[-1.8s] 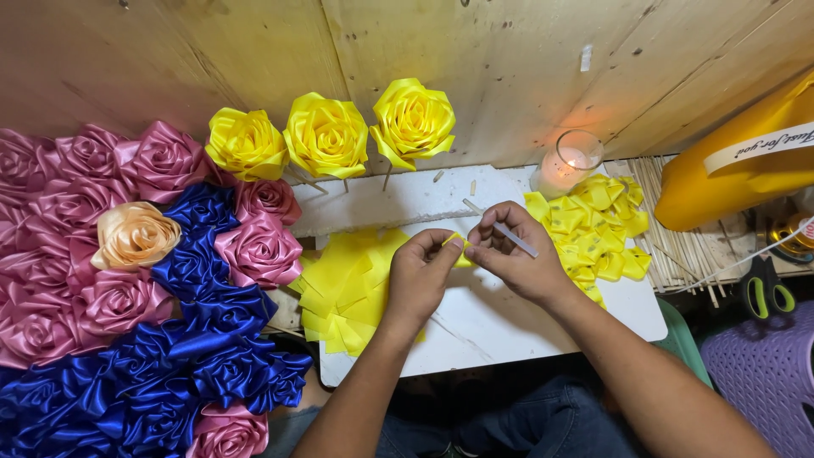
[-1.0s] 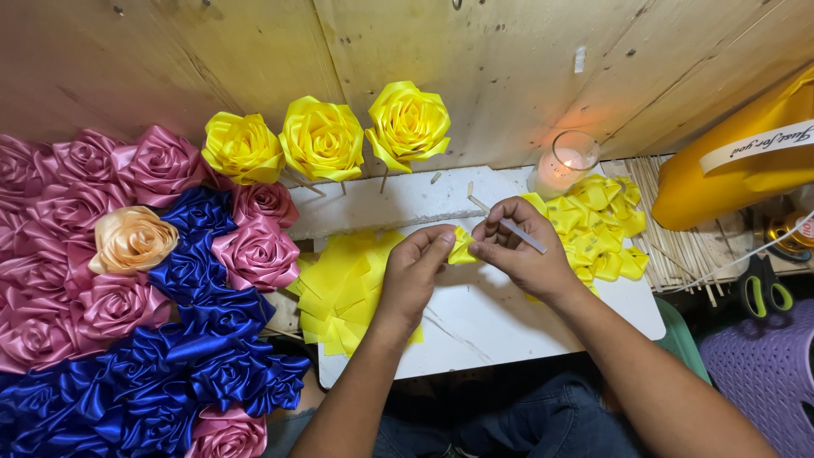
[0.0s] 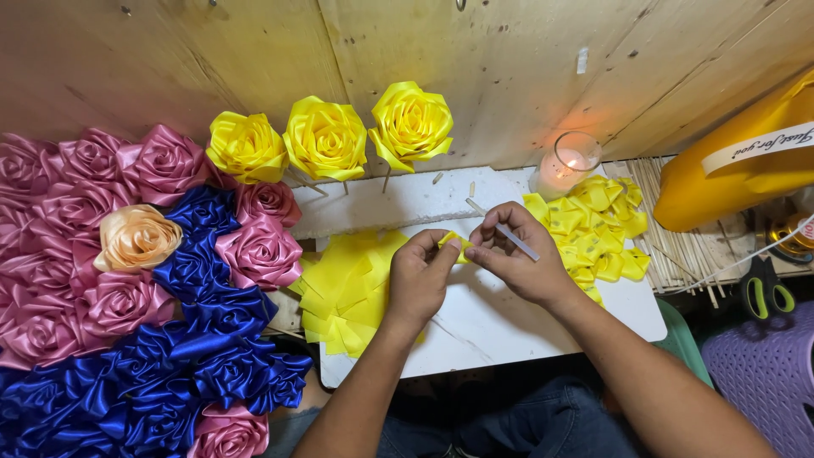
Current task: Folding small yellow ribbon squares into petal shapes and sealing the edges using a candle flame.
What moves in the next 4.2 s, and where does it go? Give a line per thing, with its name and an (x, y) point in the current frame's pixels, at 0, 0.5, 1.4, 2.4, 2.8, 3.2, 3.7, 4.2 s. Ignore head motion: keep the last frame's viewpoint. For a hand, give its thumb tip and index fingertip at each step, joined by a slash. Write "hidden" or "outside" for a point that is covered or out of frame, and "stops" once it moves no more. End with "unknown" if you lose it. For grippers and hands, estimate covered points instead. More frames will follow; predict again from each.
translucent glue stick: (504, 230) (510, 222) (631, 152) (534, 229) (511, 241) (504, 246) (506, 259) (531, 227)
folded yellow ribbon petal: (455, 246) (453, 233) (452, 236) (447, 232) stops
left hand: (455, 243)/(459, 239) (454, 237)/(459, 232) (457, 246)/(450, 228) (454, 242)/(437, 217) (456, 242)/(436, 214) (456, 242)/(438, 214) (453, 243)/(436, 214) (447, 240)/(445, 224)
right hand: (469, 254)/(488, 226) (490, 229)/(495, 212) (626, 154)/(625, 141) (512, 230)/(528, 225) (489, 238)/(502, 237) (487, 243)/(495, 242) (487, 251)/(485, 252) (515, 223)/(501, 224)

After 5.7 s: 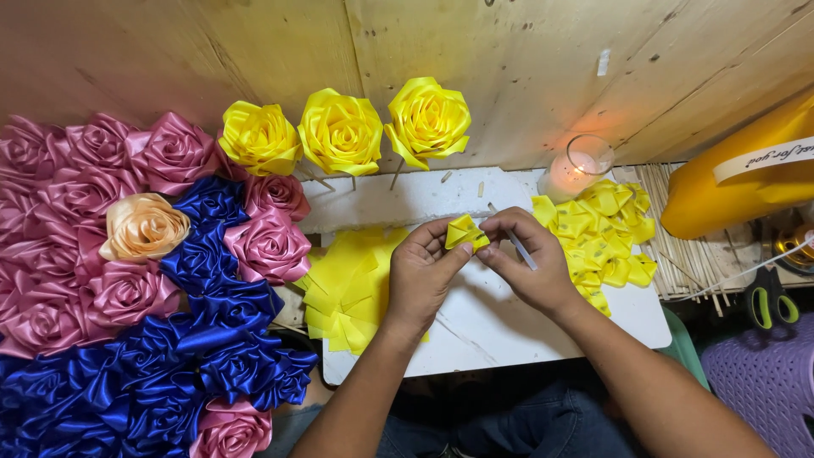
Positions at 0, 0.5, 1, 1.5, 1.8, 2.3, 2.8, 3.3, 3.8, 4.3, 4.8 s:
translucent glue stick: (514, 239) (511, 242) (507, 242) (507, 244) (501, 244) (506, 241) (508, 244) (520, 236) (559, 237) (593, 205) (585, 231)
left hand: (474, 245)/(461, 218) (471, 244)/(460, 219) (476, 246)/(461, 218) (474, 246)/(458, 219) (474, 248)/(456, 219) (469, 248)/(451, 220) (471, 246)/(448, 219) (471, 249)/(457, 207) (443, 231)/(446, 214) (462, 242)/(474, 227) (469, 242)/(476, 219)
right hand: (483, 252)/(486, 228) (481, 251)/(487, 241) (480, 253)/(485, 238) (482, 245)/(483, 240) (481, 248)/(483, 237) (488, 246)/(485, 239) (481, 250)/(486, 230) (492, 235)/(508, 215) (524, 241)/(532, 224) (573, 202)/(565, 191) (547, 214)/(545, 203)

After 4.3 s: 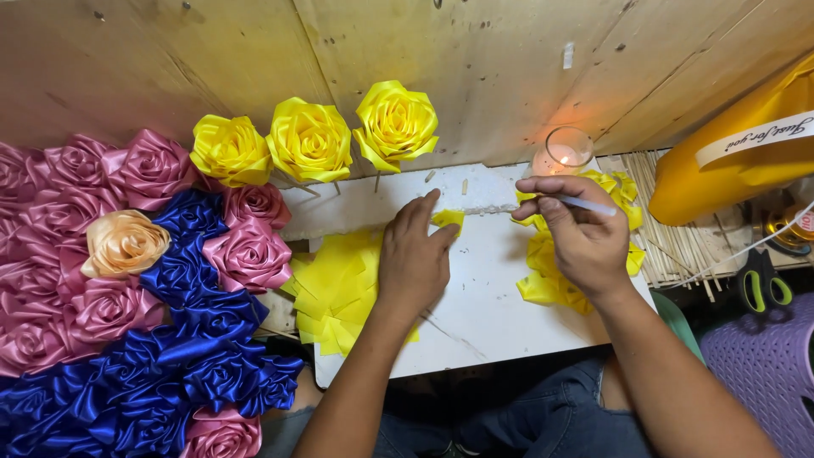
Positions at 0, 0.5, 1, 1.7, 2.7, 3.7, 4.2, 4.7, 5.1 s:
translucent glue stick: (567, 200) (561, 226) (546, 225) (495, 236) (492, 256) (593, 195) (560, 226) (503, 212) (511, 210)
folded yellow ribbon petal: (449, 221) (457, 231) (466, 240) (477, 265) (474, 262) hidden hidden hidden hidden
yellow ribbon piece: hidden hidden hidden hidden hidden hidden hidden (437, 253) (464, 257)
left hand: (444, 243)/(456, 227) (452, 242)/(458, 219) (456, 243)/(455, 220) (474, 253)/(474, 248) (465, 249)/(468, 246) (421, 229)/(427, 220) (398, 261)/(380, 250) (428, 244)/(436, 239) (464, 249)/(477, 253)
right hand: (547, 198)/(539, 187) (523, 211)/(521, 200) (513, 240)/(514, 204) (484, 261)/(492, 212) (480, 259)/(491, 206) (602, 197)/(597, 175) (541, 219)/(534, 211) (479, 258)/(485, 231) (490, 242)/(505, 221)

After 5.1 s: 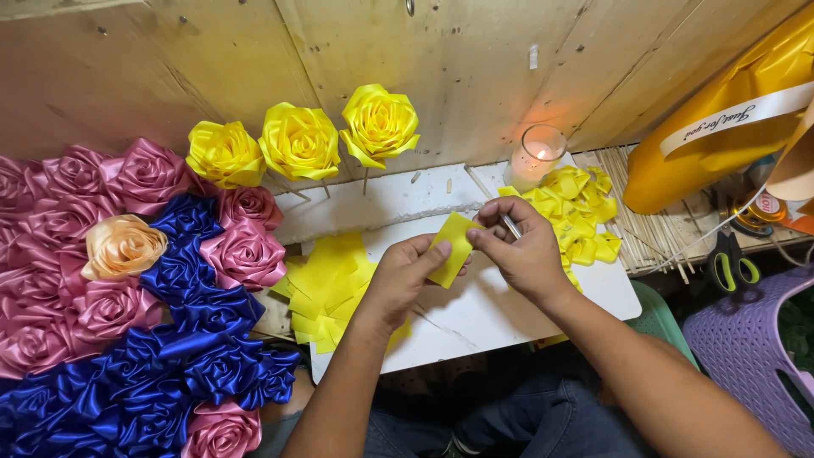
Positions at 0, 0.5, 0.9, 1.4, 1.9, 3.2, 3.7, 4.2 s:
translucent glue stick: (493, 202) (472, 231) (606, 139) (586, 148) (582, 150) (624, 165) (518, 216) (479, 253)
yellow ribbon piece: (452, 248) (444, 242) (436, 238) (446, 240) (444, 239) (432, 230) stops
left hand: (450, 238)/(463, 244) (432, 237)/(442, 239) (431, 234)/(436, 228) (448, 243)/(445, 228) (438, 240)/(440, 226) (432, 233)/(436, 223) (430, 232)/(430, 217) (428, 232)/(430, 216)
right hand: (475, 233)/(488, 213) (462, 265)/(466, 264) (622, 144)/(602, 126) (593, 138)/(578, 145) (595, 140)/(578, 148) (590, 157)/(614, 153) (489, 231)/(482, 220) (453, 263)/(441, 258)

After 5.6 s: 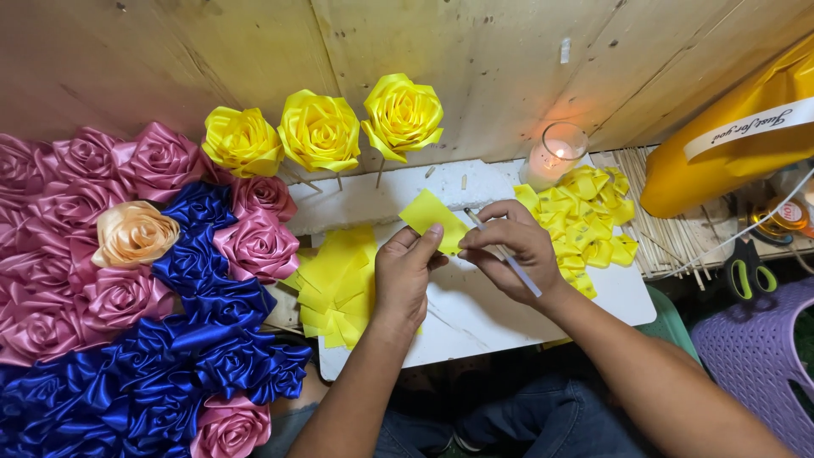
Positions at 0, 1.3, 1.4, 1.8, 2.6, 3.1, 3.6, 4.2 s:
translucent glue stick: (504, 253) (516, 224) (517, 221) (516, 219) (507, 221) stops
left hand: (441, 224)/(442, 225) (462, 232)/(447, 218) stops
right hand: (465, 247)/(467, 248) (472, 231)/(494, 209) (471, 232)/(494, 207) (474, 231)/(494, 202) (468, 237)/(484, 205) (465, 233)/(486, 209) stops

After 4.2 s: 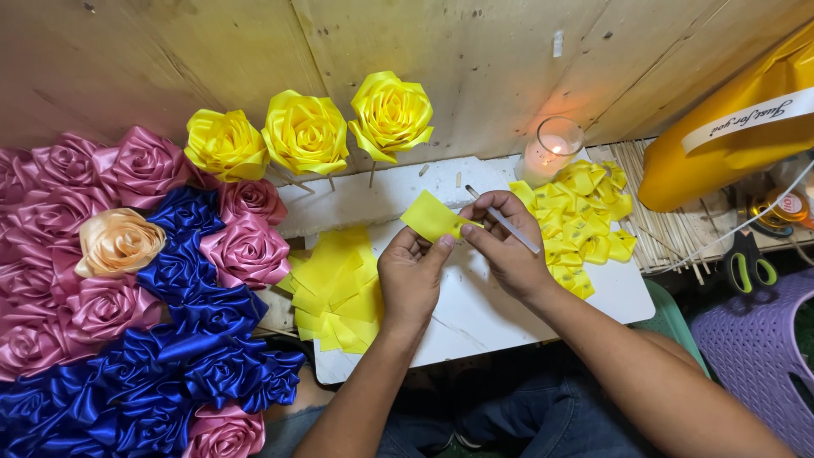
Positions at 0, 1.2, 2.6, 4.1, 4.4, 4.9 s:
yellow ribbon piece: (434, 219) (442, 240) (453, 264) (455, 263) (456, 260) (459, 248)
left hand: (454, 235)/(443, 219) (436, 232)/(429, 214) (452, 242)/(450, 228) (452, 238)/(448, 228) stops
right hand: (463, 228)/(480, 205) (479, 222)/(478, 210) (468, 240)/(465, 227) (461, 247)/(462, 222) (462, 244)/(463, 219) (463, 249)/(463, 213)

